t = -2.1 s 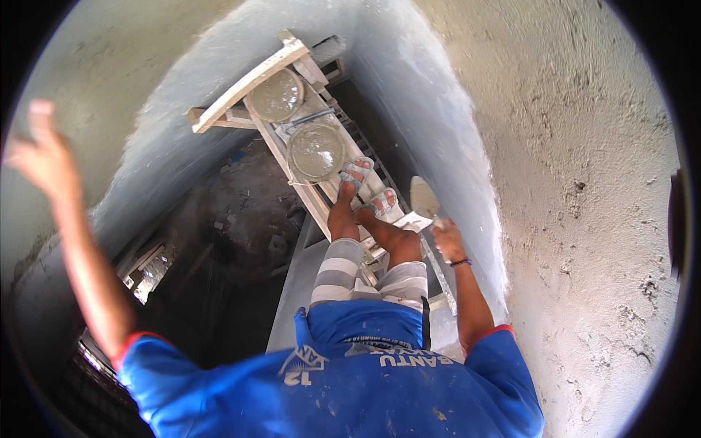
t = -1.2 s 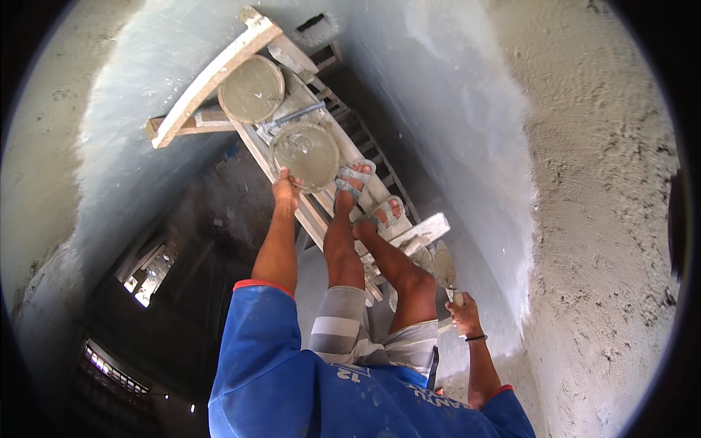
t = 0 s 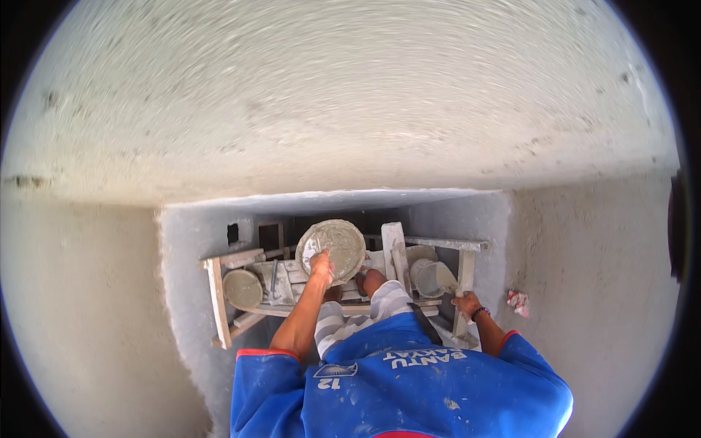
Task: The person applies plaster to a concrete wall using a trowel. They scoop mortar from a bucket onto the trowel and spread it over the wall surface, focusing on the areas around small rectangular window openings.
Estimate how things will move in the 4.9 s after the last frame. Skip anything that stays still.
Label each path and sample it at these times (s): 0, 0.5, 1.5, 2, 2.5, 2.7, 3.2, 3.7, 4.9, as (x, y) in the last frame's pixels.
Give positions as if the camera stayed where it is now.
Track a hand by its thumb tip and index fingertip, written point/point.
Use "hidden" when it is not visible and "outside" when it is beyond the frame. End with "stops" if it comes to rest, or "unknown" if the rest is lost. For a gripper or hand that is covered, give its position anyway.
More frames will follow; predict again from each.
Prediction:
metal trowel with wooden handle: (451, 286) (412, 334) (365, 332) (386, 260) (377, 262) (385, 271) (426, 279) (426, 276) (396, 284)
mortar bucket with wire handle: (331, 252) (340, 245) (350, 265) (363, 260) (355, 260) (357, 264) (383, 276) (390, 278) (382, 273)
long white plastering float: (395, 258) (395, 258) (395, 258) (395, 258) (387, 258) (394, 267) (429, 277) (427, 276) (420, 283)
left hand: (328, 248)/(330, 253) (333, 242)/(332, 245) (338, 265)/(334, 265) (338, 267)/(337, 268) (334, 269)/(332, 268) (342, 274)/(339, 274) (378, 286)/(371, 282) (390, 295)/(386, 290) (367, 253)/(369, 251)
right hand: (453, 299)/(455, 300) (406, 346)/(409, 347) (355, 344)/(358, 344) (385, 275)/(389, 269) (383, 277)/(382, 276) (392, 292)/(391, 285) (430, 293)/(429, 288) (428, 294)/(431, 286) (394, 301)/(397, 299)

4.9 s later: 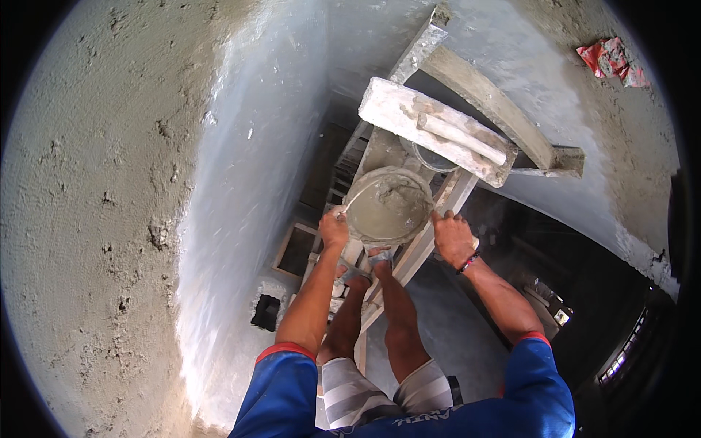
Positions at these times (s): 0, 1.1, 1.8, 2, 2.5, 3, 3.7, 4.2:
metal trowel with wooden handle: (416, 204) (403, 216) (458, 227) (591, 221) hidden hidden hidden hidden
mortar bucket with wire handle: (388, 207) (389, 208) (405, 236) stops
left hand: (344, 213)/(344, 206) (344, 215)/(345, 208) (300, 313)/(297, 299) unknown
right hand: (439, 227)/(438, 218) (417, 229)/(423, 221) (482, 254)/(490, 239) (614, 256)/(635, 214) unknown

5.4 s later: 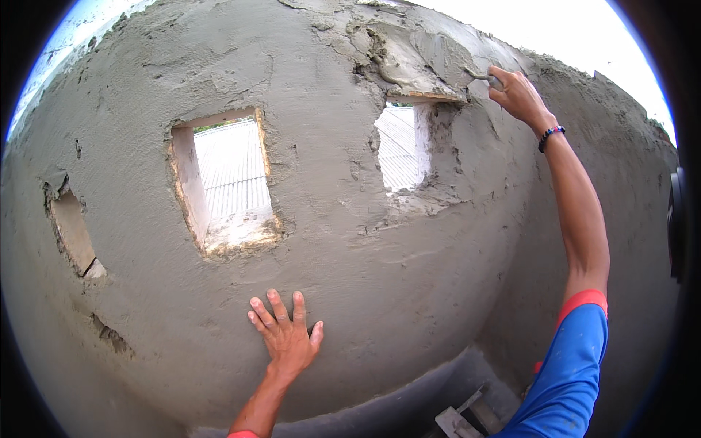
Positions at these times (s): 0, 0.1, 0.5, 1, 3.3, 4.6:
metal trowel with wooden handle: (469, 71) (475, 81) (532, 153) (533, 360) outside (553, 229)
left hand: (318, 325)/(298, 293) (317, 325)/(295, 293) (314, 325)/(294, 293) (304, 322)/(283, 292) unknown
right hand: (493, 88)/(493, 78) (503, 103)/(503, 93) (537, 184)/(539, 185) (510, 389)/(515, 385) outside (526, 230)/(553, 235)

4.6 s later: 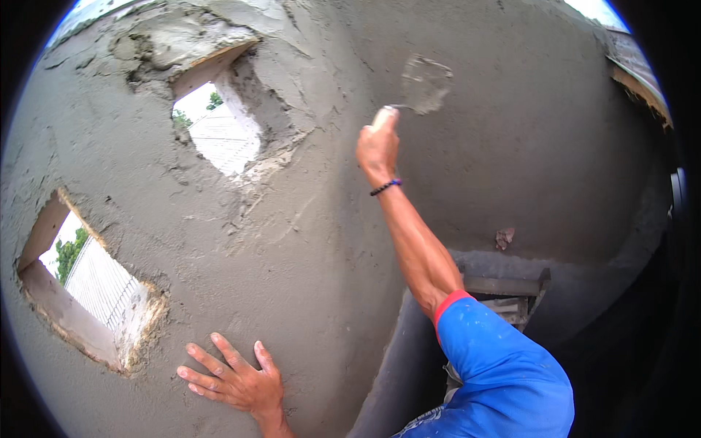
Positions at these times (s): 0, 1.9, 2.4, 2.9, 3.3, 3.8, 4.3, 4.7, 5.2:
metal trowel with wooden handle: (411, 99) (468, 377) (485, 341) (559, 155) (364, 66) (406, 120) (348, 101) (347, 178) (354, 84)
right hand: (384, 117)/(413, 104) (465, 382)/(464, 385) (485, 353)/(482, 351) (535, 161)/(544, 156) (348, 90)/(371, 76) (409, 136)/(400, 135) (363, 110)/(349, 122) (368, 182)/(359, 194) (368, 87)/(360, 100)

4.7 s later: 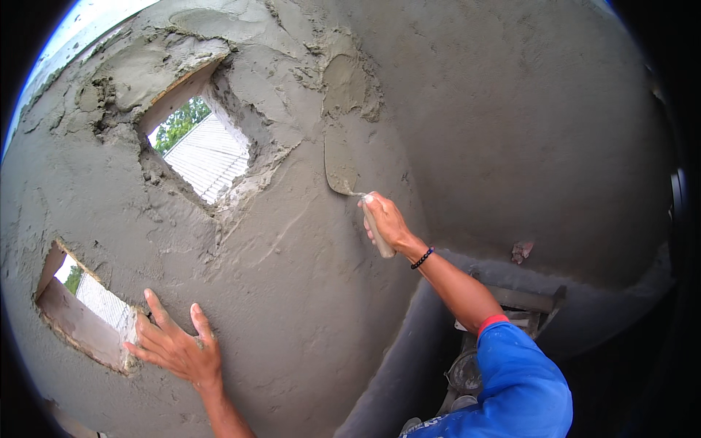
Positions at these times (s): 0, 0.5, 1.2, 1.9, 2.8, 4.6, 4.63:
metal trowel with wooden handle: (350, 186) (361, 79) (396, 142) (366, 135) (339, 122) (441, 292) (451, 298)
left hand: (190, 307)/(148, 293) (188, 309)/(146, 293) (187, 308)/(146, 293) (185, 309)/(143, 295) (185, 313)/(144, 297) (196, 323)/(151, 317) (211, 332)/(164, 328)
right hand: (372, 192)/(363, 203) (377, 83)/(368, 98) (407, 148)/(400, 163) (388, 150)/(395, 159) (359, 131)/(359, 147) (450, 306)/(449, 311) (460, 313)/(459, 317)

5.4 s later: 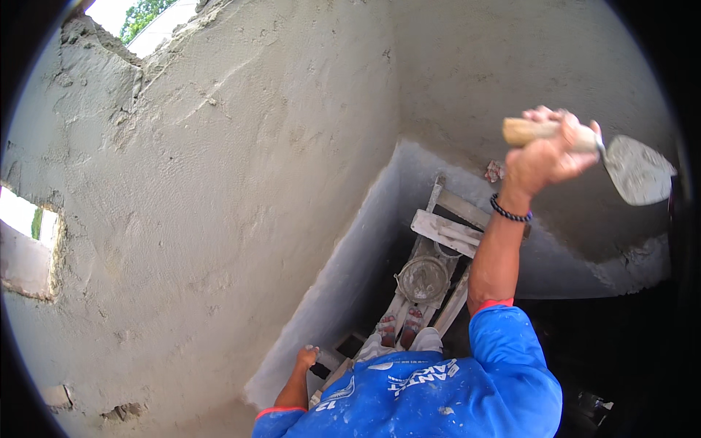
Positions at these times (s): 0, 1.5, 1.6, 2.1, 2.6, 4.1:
metal trowel with wooden handle: (608, 155) (423, 291) (425, 292) (442, 280) (498, 133) (316, 23)
left hand: (318, 347)/(313, 346) (315, 374)/(313, 373) (314, 375)/(312, 374) (314, 308)/(315, 296) (185, 267)/(153, 261) (190, 265)/(176, 254)
right hand: (553, 108)/(576, 113) (421, 296)/(422, 298) (422, 300)/(423, 302) (438, 287)/(437, 285) (489, 154)/(489, 137) (339, 30)/(316, 40)

